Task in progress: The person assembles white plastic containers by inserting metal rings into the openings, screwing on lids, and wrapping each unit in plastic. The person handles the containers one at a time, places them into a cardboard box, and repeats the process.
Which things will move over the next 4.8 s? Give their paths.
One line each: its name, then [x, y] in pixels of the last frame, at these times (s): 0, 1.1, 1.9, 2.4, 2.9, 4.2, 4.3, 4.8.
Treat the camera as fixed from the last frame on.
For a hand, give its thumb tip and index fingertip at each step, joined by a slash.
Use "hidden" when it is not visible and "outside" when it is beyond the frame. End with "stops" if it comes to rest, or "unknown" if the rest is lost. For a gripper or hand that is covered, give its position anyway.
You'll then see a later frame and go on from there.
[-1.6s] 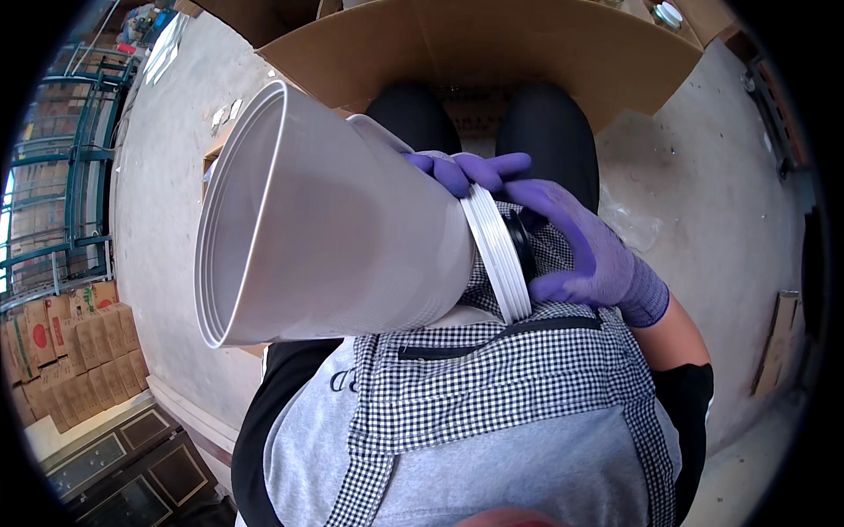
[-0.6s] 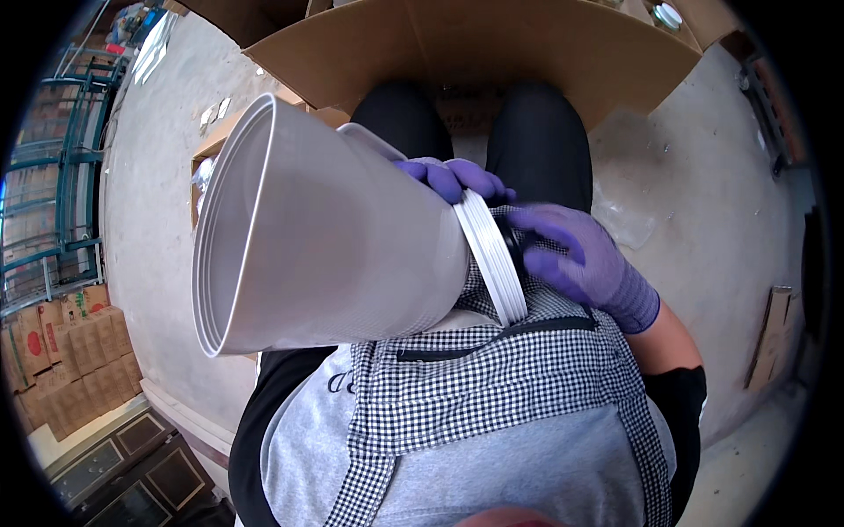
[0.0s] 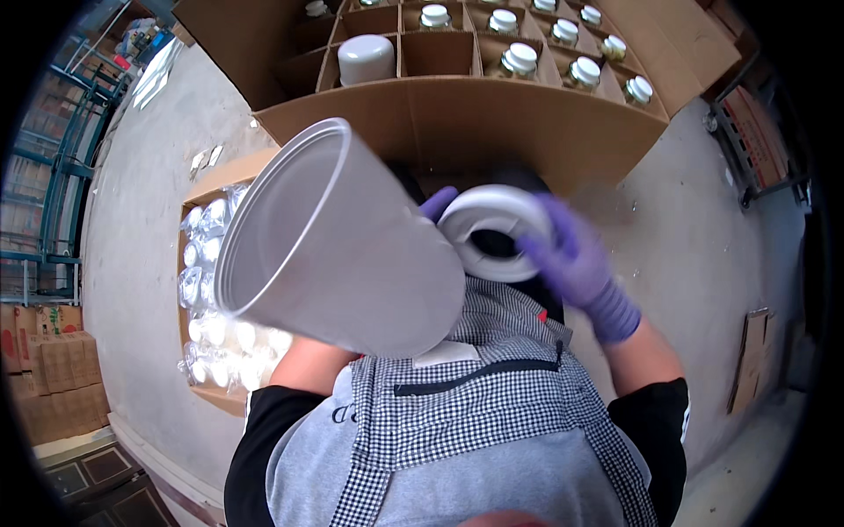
white thermos shell with handle: [346, 250] [294, 227] [357, 269] [526, 285] [563, 318] [562, 252] [569, 257] [536, 262]
white thermos base with black plug: [496, 235] hidden [579, 61] stops
silver glass thermos liner: [435, 22] [431, 24] [543, 290] [532, 300] [506, 323] [499, 219] [497, 221] [491, 231]
white thermos cup lid: [367, 61] [367, 61] hidden hidden hidden [480, 167] [509, 230] hidden
left hand: [421, 232]/[445, 210] [308, 144]/[339, 134] [289, 244]/[306, 232] [458, 287]/[456, 244] [568, 356]/[576, 259] [455, 146]/[436, 106] [502, 230]/[489, 192] [460, 298]/[507, 249]
right hand: [519, 248]/[530, 195] [548, 5]/[542, 37] [587, 305]/[586, 247] [552, 317]/[569, 261] unknown

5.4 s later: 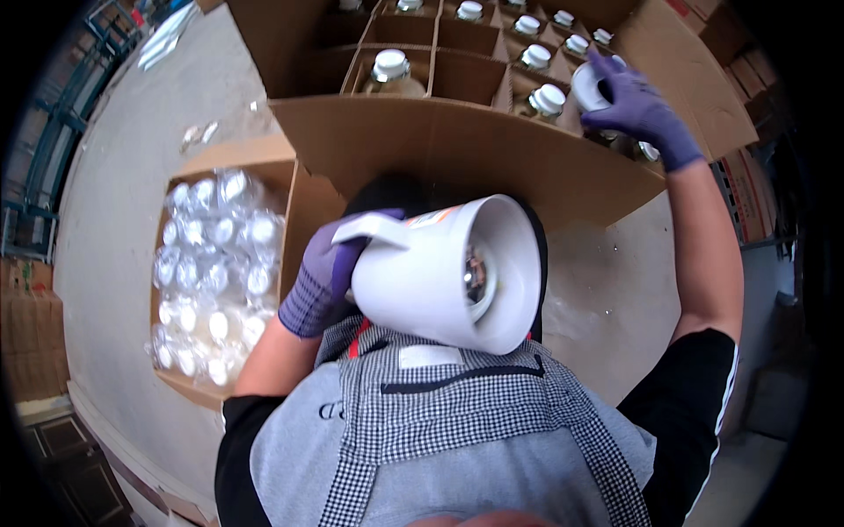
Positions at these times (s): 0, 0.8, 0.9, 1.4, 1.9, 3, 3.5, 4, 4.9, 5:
white thermos shell with handle: [442, 274] [495, 289] [487, 267] [481, 289] [489, 289] [466, 286] [484, 319] [470, 324] [445, 284] [453, 290]
white thermos base with black plug: [596, 90] [581, 311] [574, 266] [570, 292] [563, 295] [517, 288] [552, 322] [534, 340] hidden hidden
white thermos cup lid: hidden [380, 310] [379, 312] [372, 323] hidden hidden hidden hidden [459, 190] [467, 182]
two-pronged metal wrench: hidden hidden hidden hidden hidden hidden [569, 326] [600, 369] [645, 106] hidden
left hand: [368, 228]/[398, 219] [435, 262]/[446, 242] [414, 218]/[424, 211] [415, 239]/[429, 233] [431, 244]/[436, 242] [453, 231]/[460, 237] [489, 267]/[498, 278] [436, 257]/[444, 246] [497, 266]/[493, 253] [512, 251]/[508, 240]
right hand: [587, 118]/[588, 48] [541, 354]/[568, 201] [577, 302]/[584, 230] [533, 357]/[566, 220] [553, 314]/[573, 219] [619, 113]/[614, 84] [589, 340]/[572, 328] [593, 371]/[587, 359] [647, 108]/[641, 90] [640, 120]/[639, 101]

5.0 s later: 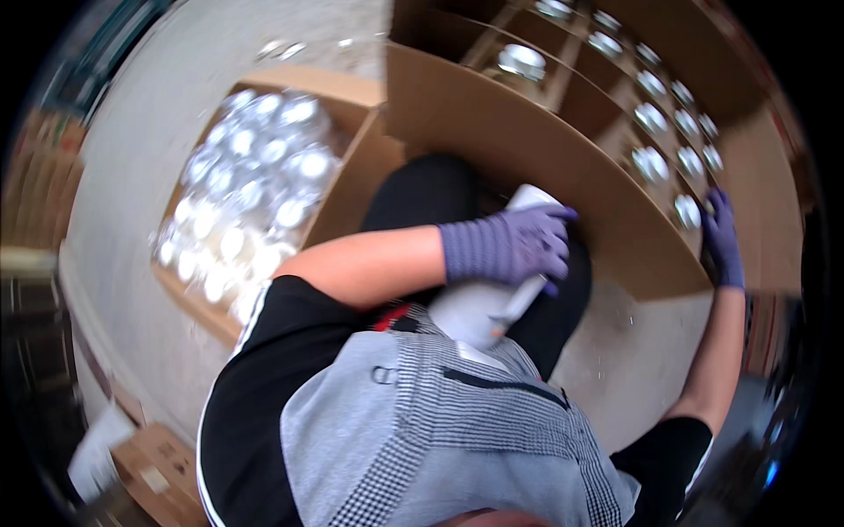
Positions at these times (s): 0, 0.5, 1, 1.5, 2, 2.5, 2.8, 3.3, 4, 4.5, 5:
white thermos shell with handle: [477, 300] [493, 276] [498, 290] [456, 315] [456, 315] [456, 315] [456, 315] [440, 281] [295, 142] [324, 159] [272, 143]
white thermos cup lid: [531, 203] [542, 206] [571, 223] [494, 239] [494, 239] [494, 239] [494, 239] [362, 202] [284, 184] [330, 149] [303, 132]
clear plastic bag: hidden hidden hidden [382, 140] [518, 62] [549, 246] [506, 294] [417, 327] [282, 147] [321, 154] [272, 140]
left hand: [550, 287]/[549, 274] [447, 261]/[471, 231] [200, 298]/[197, 300] outside [499, 109]/[490, 84] [438, 244]/[458, 243] [383, 322]/[392, 315] [509, 217]/[489, 184] [270, 166]/[275, 156] [320, 181]/[318, 176] [225, 284]/[211, 292]
right hand: [703, 207]/[708, 189] [543, 192]/[528, 173] [536, 176]/[550, 192] [416, 171]/[408, 151] [549, 165]/[541, 88] [552, 414]/[555, 384] [477, 409]/[468, 394] [386, 353]/[393, 306] [329, 118]/[320, 95] [446, 253]/[435, 214] [440, 236]/[432, 198]

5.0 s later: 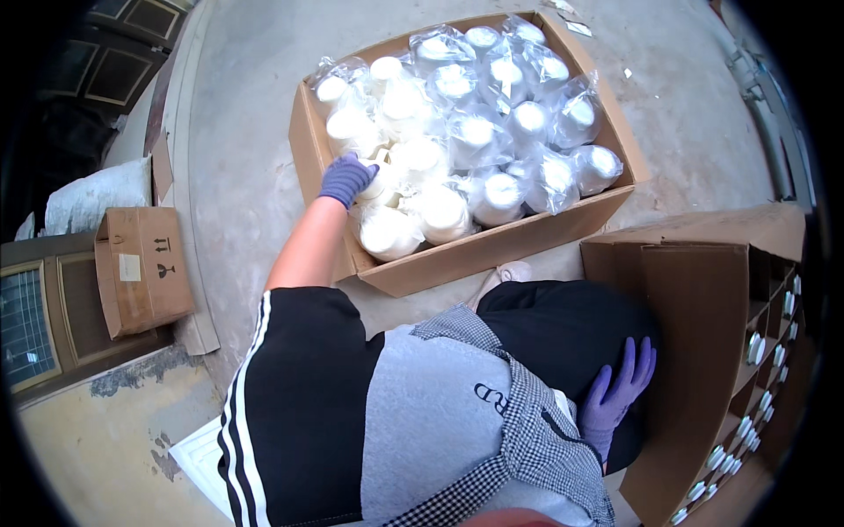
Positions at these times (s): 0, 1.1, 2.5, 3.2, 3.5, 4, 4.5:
cream thermos shell with handle: [377, 182] [645, 469] [566, 461] [606, 506] outside outside outside
cream thermos cup lid: [365, 178] [746, 406] [746, 349] stops
cream thermos base with black plug: hidden [632, 526] [591, 491] [550, 503] [550, 512] [551, 520] outside
left hand: [380, 163]/[357, 153] [723, 356]/[770, 291] [560, 373]/[578, 368] [560, 451]/[608, 460] [559, 475]/[605, 478] [564, 483]/[600, 483] [545, 502]/[597, 504]
right hand: [607, 369]/[632, 340] outside/[657, 506] [543, 519]/[578, 503] [537, 491]/[569, 467] [529, 499]/[575, 471] [533, 499]/[573, 474] [529, 502]/[565, 474]

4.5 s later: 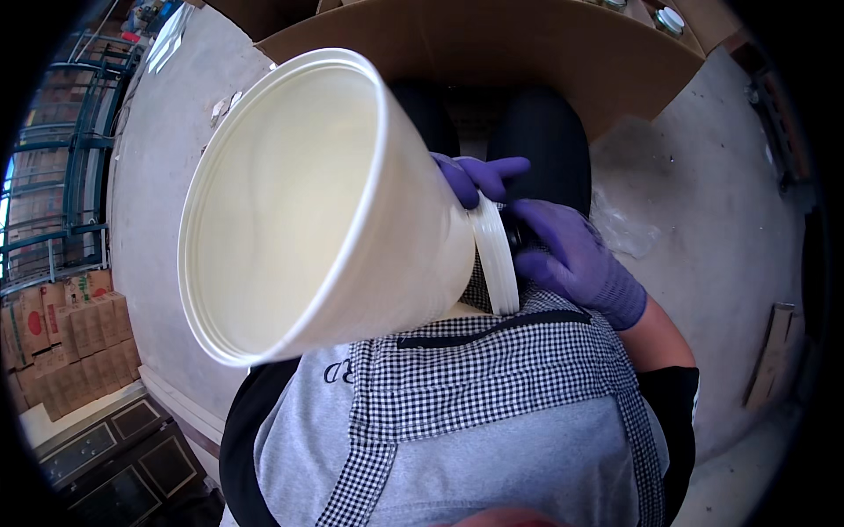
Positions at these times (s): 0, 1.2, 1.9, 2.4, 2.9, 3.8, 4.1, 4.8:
cream thermos shell with handle: [326, 215] [328, 231] [358, 176] [345, 164] [303, 169] [541, 208] [596, 200] [638, 246]
cream thermos base with black plug: [497, 256] [508, 256] outside stops
silver glass thermos liner: outside outside outside outside [462, 171] [625, 214] [541, 176] [611, 238]
left hand: [396, 269]/[440, 185] [399, 246]/[443, 169] [374, 147]/[416, 134] [353, 126]/[387, 116] [366, 72]/[415, 57] [486, 183]/[489, 146] [539, 238]/[526, 124] [574, 307]/[584, 164]
right hand: [515, 269]/[499, 212] [516, 242]/[497, 197] outside unknown

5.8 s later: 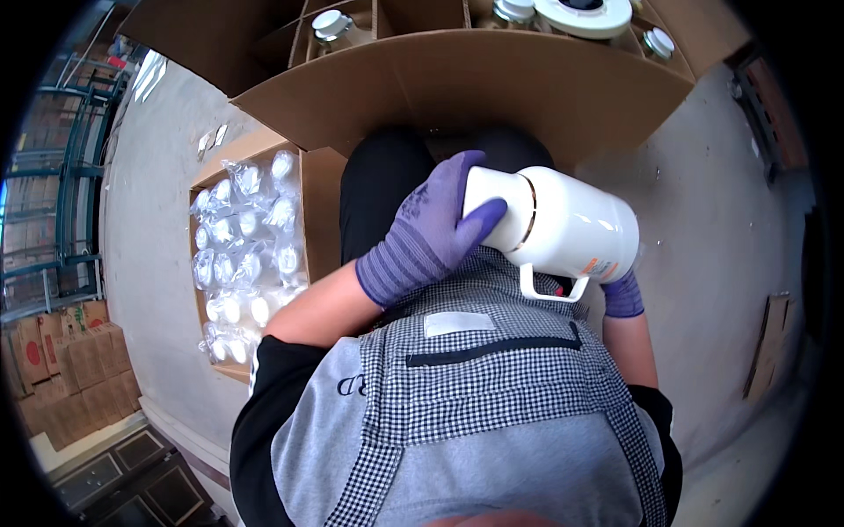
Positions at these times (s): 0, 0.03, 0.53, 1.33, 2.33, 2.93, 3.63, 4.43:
cream thermos shell with handle: [575, 227] [579, 231] [527, 238] [444, 213] [518, 251] [484, 247] [501, 262] [484, 244]
cream thermos cup lid: [498, 208] [503, 216] [441, 237] [351, 269] [399, 254] [402, 266] [405, 280] hidden
cream thermos base with black plug: [582, 11] [582, 11] [582, 11] [563, 103] [575, 301] [579, 254] [584, 279] [549, 237]
left hand: [488, 199]/[472, 144] [500, 222]/[486, 167] [455, 290]/[488, 228] [374, 191]/[385, 174] [459, 195]/[471, 174] [406, 188]/[418, 179] [449, 208]/[457, 197] [455, 175]/[475, 180]
right hand: [566, 227]/[562, 193] [568, 229]/[563, 194] [536, 243]/[517, 219] [568, 198]/outside [531, 366]/[537, 214] [554, 322]/[588, 167] [570, 352]/[569, 189] [655, 6]/outside

